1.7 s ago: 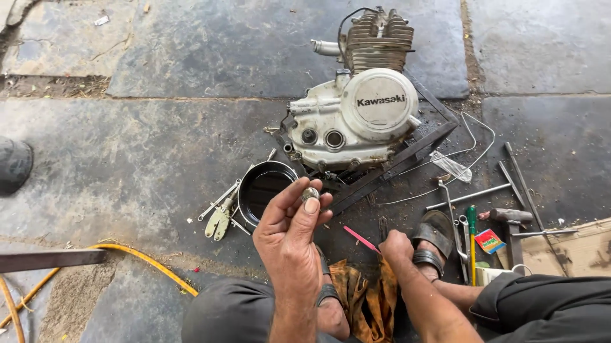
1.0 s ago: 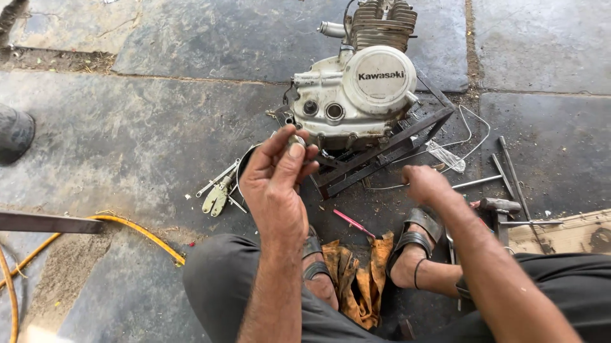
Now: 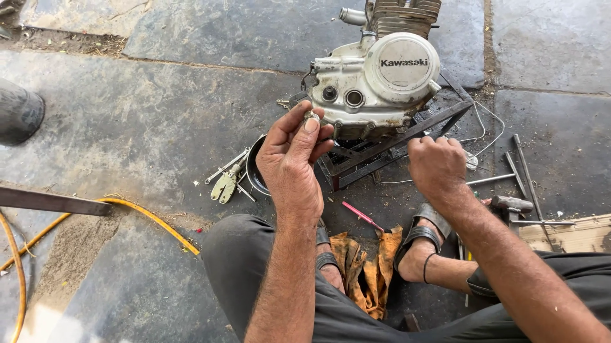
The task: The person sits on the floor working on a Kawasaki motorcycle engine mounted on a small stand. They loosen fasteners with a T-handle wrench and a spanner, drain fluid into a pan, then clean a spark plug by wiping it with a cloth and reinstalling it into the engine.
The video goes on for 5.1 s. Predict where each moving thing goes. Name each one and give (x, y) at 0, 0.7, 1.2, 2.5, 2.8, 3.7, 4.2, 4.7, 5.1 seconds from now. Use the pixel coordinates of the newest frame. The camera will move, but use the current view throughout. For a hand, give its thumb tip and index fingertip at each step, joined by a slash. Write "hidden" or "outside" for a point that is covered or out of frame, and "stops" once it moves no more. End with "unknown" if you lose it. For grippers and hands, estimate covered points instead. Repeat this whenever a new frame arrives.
flat metal scraper blade: hidden hidden (401, 165) (382, 160) (384, 157) (388, 158) (374, 162) (352, 158) (416, 168)
right hand: (421, 148)/(423, 153) (413, 148)/(415, 144) (415, 173)/(415, 171) (374, 172)/(385, 154) (374, 171)/(382, 154) (376, 168)/(390, 151) (364, 169)/(372, 154) (353, 174)/(359, 158) (404, 166)/(410, 163)

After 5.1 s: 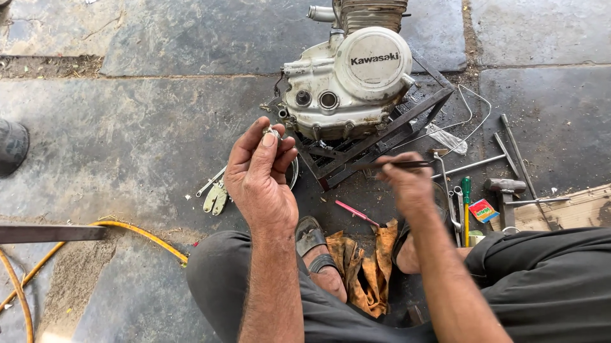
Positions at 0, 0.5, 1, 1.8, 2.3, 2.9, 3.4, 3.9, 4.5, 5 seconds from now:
flat metal scraper blade: (399, 165) (409, 153) (405, 150) (413, 152) (413, 146) (411, 148) (395, 149) (417, 155) (427, 155) (386, 199)
right hand: (387, 164)/(392, 160) (416, 148)/(418, 142) (416, 147)/(420, 138) (416, 150)/(423, 146) (410, 143)/(417, 139) (416, 145)/(422, 139) (406, 145)/(411, 141) (424, 150)/(422, 147) (455, 155)/(442, 146) (408, 182)/(402, 188)

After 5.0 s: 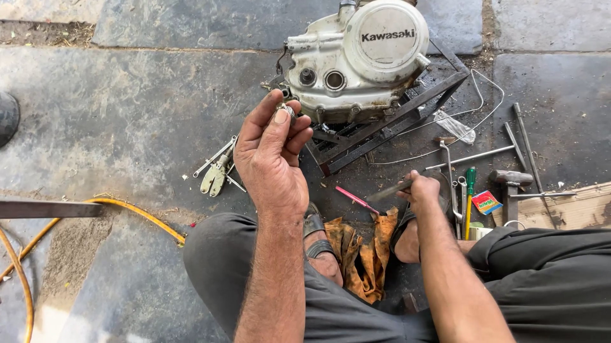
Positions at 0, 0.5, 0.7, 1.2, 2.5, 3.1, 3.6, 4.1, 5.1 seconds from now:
small metal drain plug: (285, 111) (283, 115) (281, 113) (277, 121) (260, 130) (269, 124) (275, 123) (270, 127) (288, 115)
flat metal scraper blade: (396, 189) (407, 176) stops
orange cloth rag: (361, 257) (360, 259) (362, 252) (346, 161) (358, 165) (362, 152) (361, 151) (359, 145) (381, 133)
pink toothbrush: (357, 200) (376, 195) (389, 189) stops
left hand: (281, 117)/(277, 98) (278, 121)/(275, 102) (276, 119)/(273, 99) (271, 123)/(268, 104) (255, 134)/(252, 115) (263, 127)/(262, 109) (268, 127)/(268, 110) (261, 129)/(261, 111) (280, 116)/(281, 99)
right hand: (417, 172)/(410, 177) (381, 232)/(383, 231) (383, 226)/(380, 224) (378, 117)/(385, 117) (388, 123)/(390, 126) (354, 141)/(356, 138) (385, 129)/(391, 131) (386, 130)/(380, 129) (381, 122)/(381, 122)

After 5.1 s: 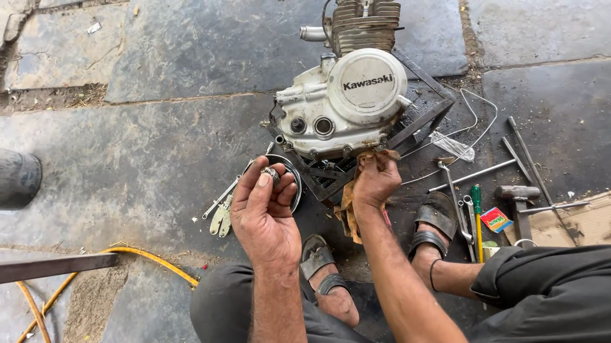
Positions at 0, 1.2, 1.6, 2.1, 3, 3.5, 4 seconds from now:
right hand: (370, 153)/(370, 152) (373, 155)/(375, 150) (382, 151)/(385, 155) (380, 160)/(387, 155) (351, 167)/(367, 153) (365, 150)/(365, 150) (366, 151)/(362, 152)

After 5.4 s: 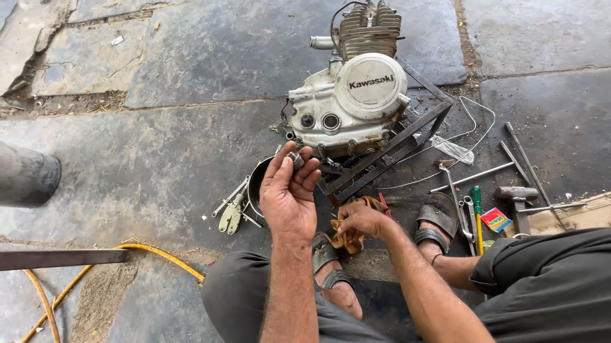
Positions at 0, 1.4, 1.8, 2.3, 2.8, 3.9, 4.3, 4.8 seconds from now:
small metal drain plug: (294, 159) (375, 152) (398, 154) (416, 168) (380, 202) hidden hidden hidden
orange cloth rag: (355, 221) (355, 221) (355, 221) (369, 214) (373, 214) (374, 209) (381, 202) (378, 203)
left hand: (284, 162)/(291, 145) (346, 179)/(345, 179) (356, 249)/(332, 224) (364, 211)/(360, 208) (362, 197)/(361, 196) (366, 197)/(365, 191) (377, 195)/(374, 189) (366, 194)/(364, 191)
right hand: (339, 229)/(340, 229) (382, 161)/(389, 145) (405, 164)/(411, 149) (425, 167)/(417, 164) (385, 199)/(381, 195) (373, 194)/(368, 189) (379, 187)/(372, 182) (375, 194)/(371, 183)

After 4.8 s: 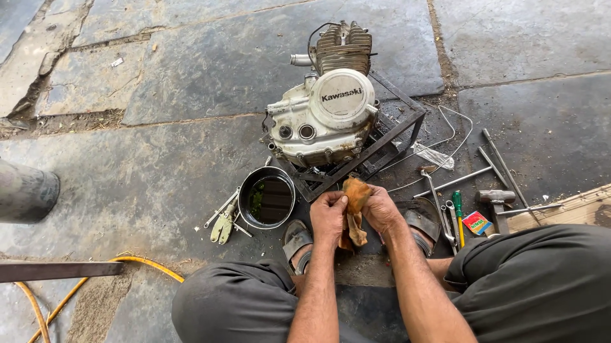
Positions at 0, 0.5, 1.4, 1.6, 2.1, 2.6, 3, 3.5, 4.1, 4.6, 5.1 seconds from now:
small metal drain plug: hidden hidden (357, 178) (356, 172) (358, 167) (362, 162) stops
orange cloth rag: (355, 205) (356, 203) (341, 207) (338, 228) (319, 235) stops
left hand: (346, 197)/(344, 195) (350, 194)/(347, 195) (327, 196)/(331, 192) (326, 229)/(329, 227) (338, 285)/(340, 278) (350, 298)/(350, 295) (349, 306)/(350, 301) (348, 304)/(348, 298) (345, 300)/(345, 296) stops
right hand: (355, 198)/(351, 187) (357, 191)/(349, 187) (364, 179)/(363, 176) (362, 175)/(365, 171) (359, 170)/(366, 167) (359, 165)/(370, 164) (359, 164)/(368, 164) (363, 163)/(368, 165) (367, 164)/(365, 165) (366, 164)/(359, 168) (359, 162)/(357, 168)

